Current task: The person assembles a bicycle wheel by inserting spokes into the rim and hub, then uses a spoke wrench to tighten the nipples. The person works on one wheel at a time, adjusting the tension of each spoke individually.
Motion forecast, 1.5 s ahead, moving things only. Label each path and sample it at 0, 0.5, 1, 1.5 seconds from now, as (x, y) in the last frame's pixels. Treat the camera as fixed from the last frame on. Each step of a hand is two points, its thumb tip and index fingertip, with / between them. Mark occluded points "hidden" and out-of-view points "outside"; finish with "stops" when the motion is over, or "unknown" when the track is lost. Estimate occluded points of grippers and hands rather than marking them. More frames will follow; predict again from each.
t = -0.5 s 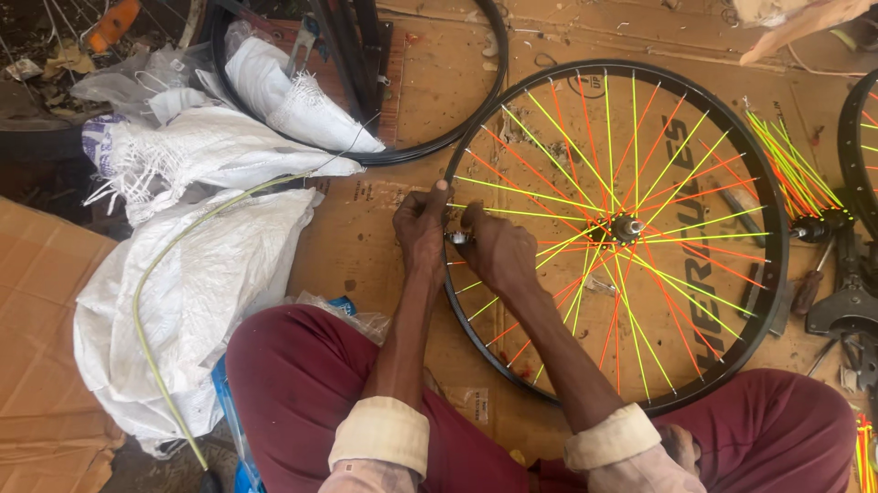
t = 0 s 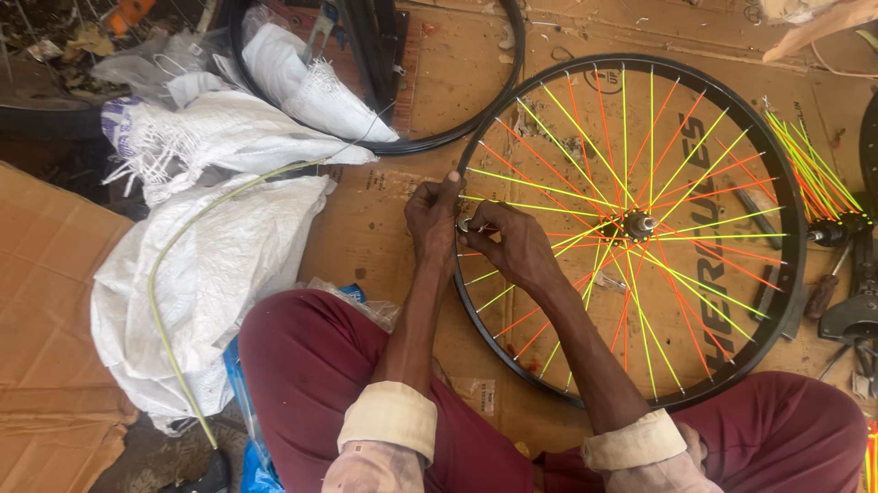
small metal spoke wrench: (464, 225) (480, 254) (475, 203) (475, 191)
left hand: (455, 173)/(457, 190) (459, 164)/(458, 188) (459, 170)/(464, 166) (452, 171)/(460, 176)
right hand: (467, 236)/(478, 227) (480, 264)/(472, 242) (468, 208)/(479, 200) (472, 199)/(482, 189)

